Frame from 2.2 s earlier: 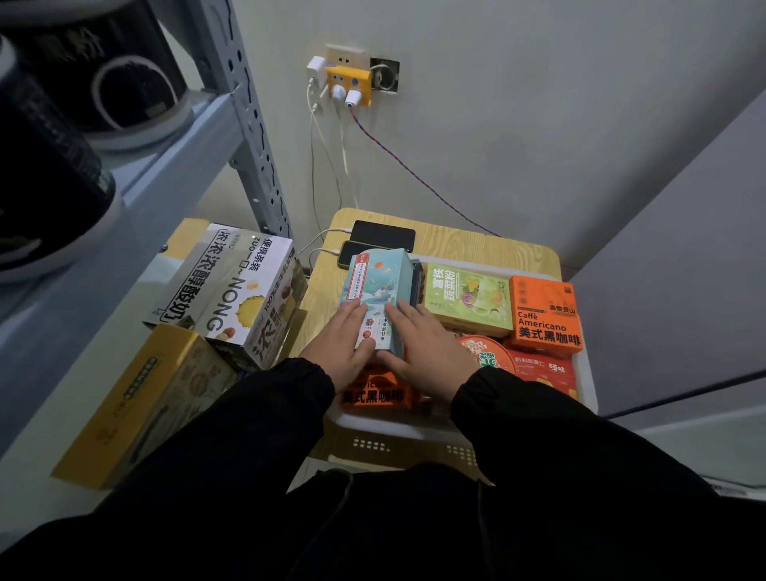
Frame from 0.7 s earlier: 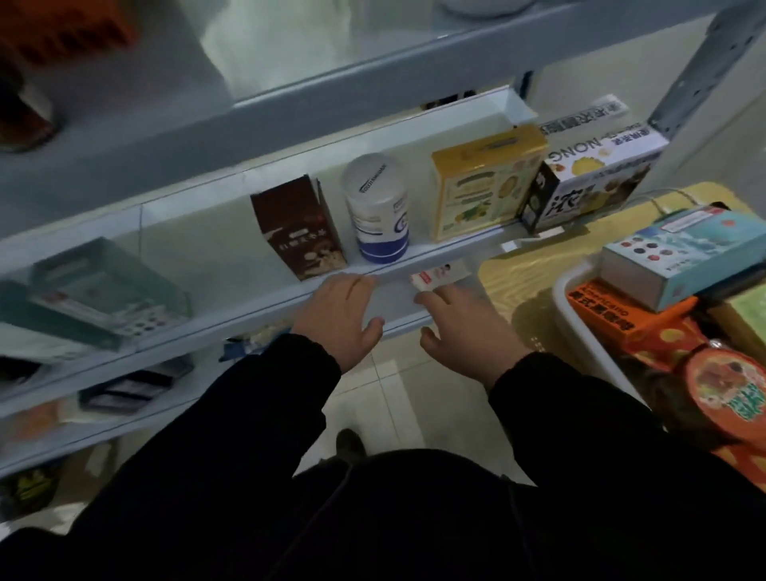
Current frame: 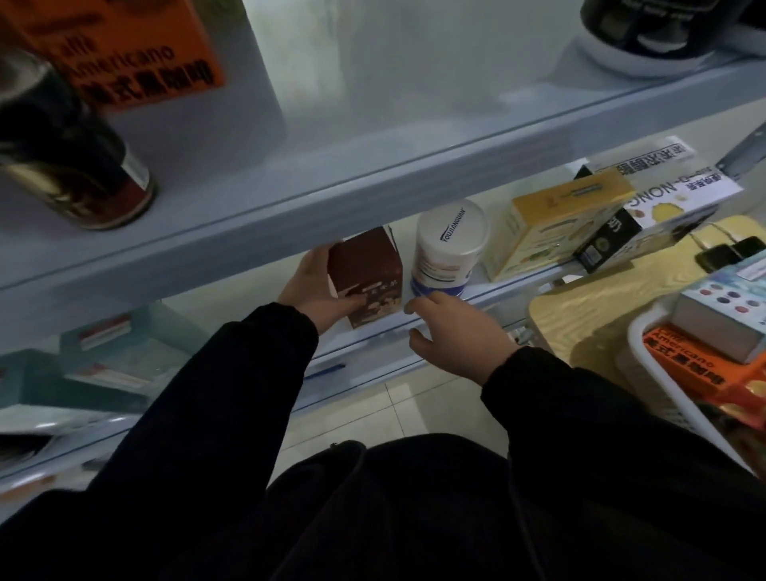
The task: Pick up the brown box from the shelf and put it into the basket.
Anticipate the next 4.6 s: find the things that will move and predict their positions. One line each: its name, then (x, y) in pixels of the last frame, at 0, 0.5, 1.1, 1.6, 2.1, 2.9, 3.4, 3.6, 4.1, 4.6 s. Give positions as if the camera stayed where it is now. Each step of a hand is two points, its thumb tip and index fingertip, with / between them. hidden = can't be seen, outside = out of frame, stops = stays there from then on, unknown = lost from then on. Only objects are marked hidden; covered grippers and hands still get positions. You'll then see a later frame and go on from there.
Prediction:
brown tea box: (367, 276) (406, 349) (386, 408) (379, 400) (360, 440) (417, 434) (593, 448) (675, 451) outside outside
left hand: (363, 300)/(338, 247) (381, 303)/(348, 289) (350, 415)/(365, 409) (315, 393)/(361, 410) (327, 514)/(321, 437) (370, 431)/(395, 442) (567, 469)/(570, 444) (673, 484)/(664, 451) outside outside
right hand: (410, 327)/(407, 305) (415, 368)/(411, 323) (422, 394)/(408, 391) (381, 431)/(384, 376) (368, 362)/(357, 359) (471, 426)/(465, 382) (696, 465)/(688, 415) outside/(762, 445) outside outside

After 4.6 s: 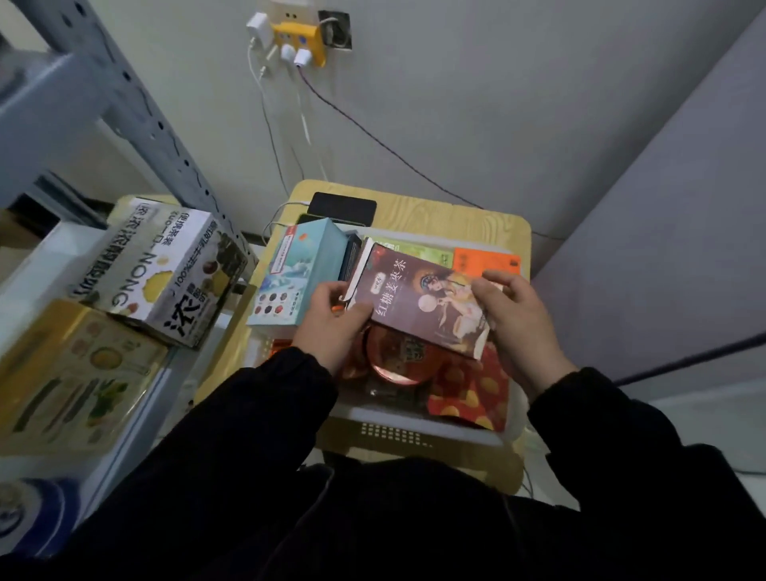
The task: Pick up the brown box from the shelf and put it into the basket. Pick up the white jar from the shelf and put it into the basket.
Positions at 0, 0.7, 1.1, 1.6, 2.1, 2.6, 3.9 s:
brown tea box: (421, 297) (406, 266) (407, 261) (404, 259) (395, 254) stops
white and blue cylindrical jar: (33, 515) (33, 515) (33, 515) (33, 515) (33, 515) (33, 515) outside
left hand: (373, 297)/(352, 284) (371, 291)/(368, 241) (375, 300)/(377, 247) (369, 303)/(380, 249) (363, 358)/(340, 309) (229, 542)/(182, 489) outside
right hand: (472, 275)/(476, 272) (415, 263)/(429, 236) (418, 285)/(412, 254) (418, 303)/(414, 248) (399, 350)/(388, 313) (273, 498)/(242, 463) outside

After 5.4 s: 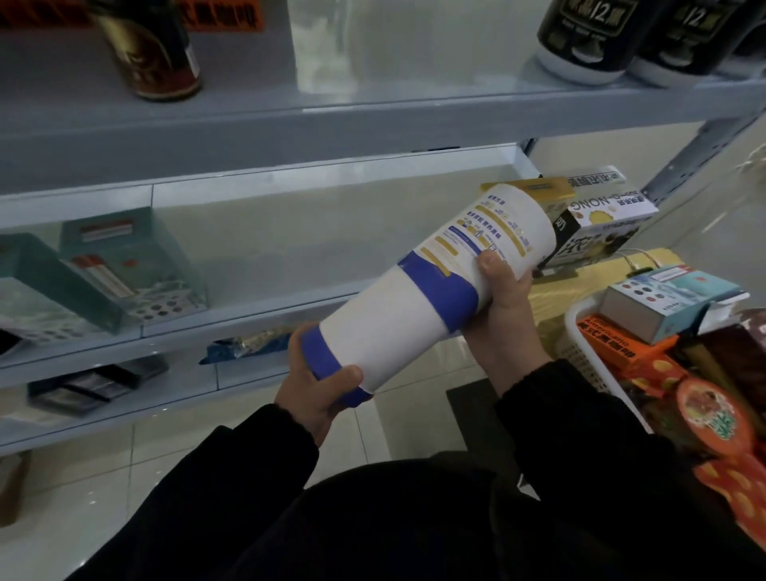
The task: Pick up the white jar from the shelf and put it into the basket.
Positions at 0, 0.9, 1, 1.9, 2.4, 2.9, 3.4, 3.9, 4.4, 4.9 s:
white and blue cylindrical jar: (437, 287) (403, 266) (399, 268) (354, 310) (321, 321) (322, 324) (372, 345) (503, 377) (662, 431) (752, 462)
left hand: (364, 376)/(332, 324) (290, 344)/(356, 385) (287, 345)/(350, 385) (285, 386)/(247, 302) (206, 324)/(199, 284) (213, 309)/(210, 275) (332, 348)/(315, 289) (474, 322)/(474, 300) (692, 399)/(645, 361) outside/(761, 386)
right hand: (468, 255)/(484, 240) (419, 219)/(421, 211) (407, 228)/(417, 213) (441, 244)/(428, 259) (415, 326)/(398, 258) (385, 302)/(379, 248) (424, 304)/(410, 288) (588, 369)/(594, 341) outside outside

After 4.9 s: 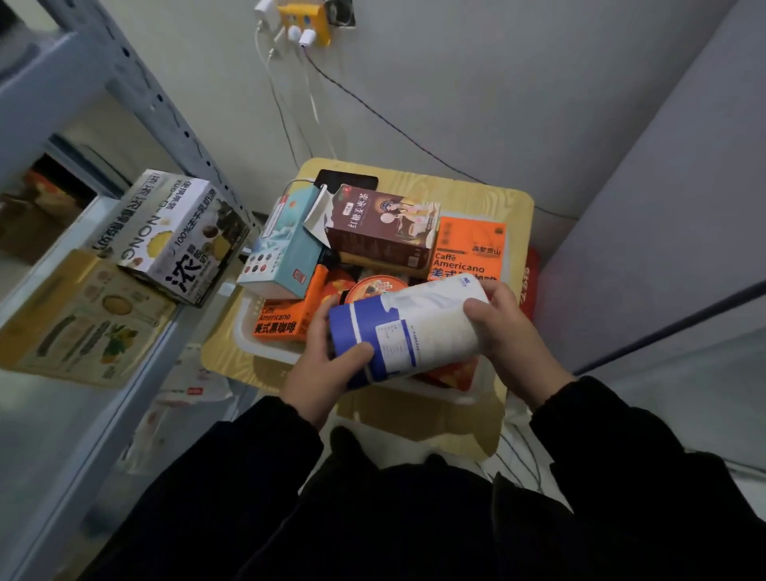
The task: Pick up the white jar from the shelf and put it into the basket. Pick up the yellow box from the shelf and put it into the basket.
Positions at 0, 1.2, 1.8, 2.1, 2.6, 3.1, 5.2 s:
white and blue cylindrical jar: (409, 329) (459, 268) (457, 262) (458, 257) (479, 261) stops
yellow pear syrup box: (86, 321) (86, 321) (86, 321) (86, 321) (86, 321) (86, 321) (126, 474)
left hand: (376, 343)/(340, 294) (449, 323)/(428, 253) (448, 309)/(428, 255) (426, 323)/(415, 272) (261, 336)/(239, 294) (60, 365)/(12, 327) outside/(62, 530)
right hand: (461, 301)/(463, 285) (470, 271)/(501, 233) (461, 294)/(485, 239) (445, 301)/(449, 251) (285, 322)/(276, 282) (136, 350)/(120, 319) (61, 528)/(128, 471)

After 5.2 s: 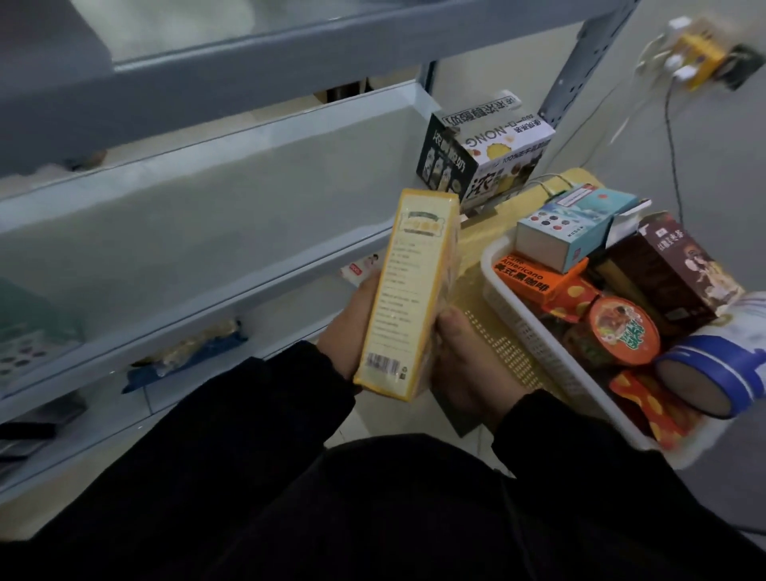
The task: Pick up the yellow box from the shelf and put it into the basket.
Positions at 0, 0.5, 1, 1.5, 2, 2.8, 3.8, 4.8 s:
yellow pear syrup box: (409, 294) (376, 310) (357, 293) (360, 332) (342, 331) (339, 306) (569, 309) (591, 318)
left hand: (396, 264)/(415, 297) (300, 305)/(309, 275) (295, 336)/(292, 298) (305, 371)/(313, 287) (275, 380)/(311, 301) (272, 335)/(289, 331) (541, 292)/(566, 252) (565, 309)/(588, 254)
right hand: (429, 297)/(412, 292) (410, 305)/(388, 308) (368, 308)/(387, 292) (335, 324)/(329, 297) (329, 309)/(349, 284) (383, 299)/(373, 284) (645, 328)/(666, 330) (605, 347)/(639, 322)

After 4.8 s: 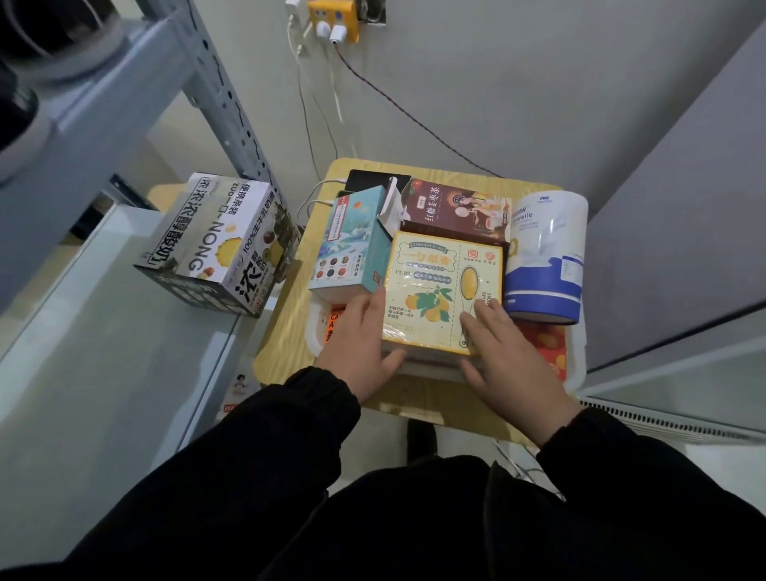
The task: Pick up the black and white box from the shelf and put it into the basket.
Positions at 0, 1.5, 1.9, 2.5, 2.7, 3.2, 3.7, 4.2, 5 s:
yellow pear syrup box: (440, 294) (461, 259) stops
black and white yogurt box: (218, 243) (217, 238) (217, 253) (202, 306) (173, 364) (133, 475) outside (117, 556) (132, 567)
left hand: (404, 346)/(381, 282) (234, 310)/(231, 266) (206, 319)/(175, 288) (172, 357)/(147, 326) (129, 419)/(102, 391) outside outside outside outside
right hand: (457, 355)/(463, 306) (255, 216)/(249, 195) (262, 216)/(264, 205) (242, 242)/(241, 258) (212, 304)/(218, 303) (134, 402)/(121, 402) outside (125, 554)/(141, 485) (114, 515)/(149, 502)

